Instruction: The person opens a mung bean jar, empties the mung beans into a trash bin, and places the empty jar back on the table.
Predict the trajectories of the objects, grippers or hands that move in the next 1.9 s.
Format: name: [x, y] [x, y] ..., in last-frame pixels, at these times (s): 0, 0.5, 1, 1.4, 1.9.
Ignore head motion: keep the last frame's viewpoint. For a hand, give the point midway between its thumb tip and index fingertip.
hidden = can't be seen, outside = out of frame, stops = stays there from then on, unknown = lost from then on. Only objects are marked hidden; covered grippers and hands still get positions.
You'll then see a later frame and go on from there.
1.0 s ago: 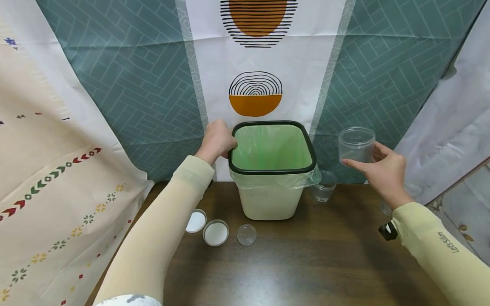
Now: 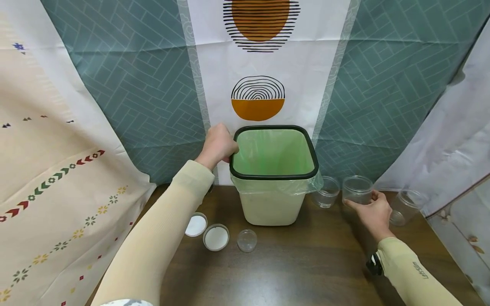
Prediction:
left hand: [228, 148] [229, 147] [229, 148] [228, 148] [220, 141]
right hand: [359, 196] [356, 198] [356, 203] [360, 201] [373, 183]

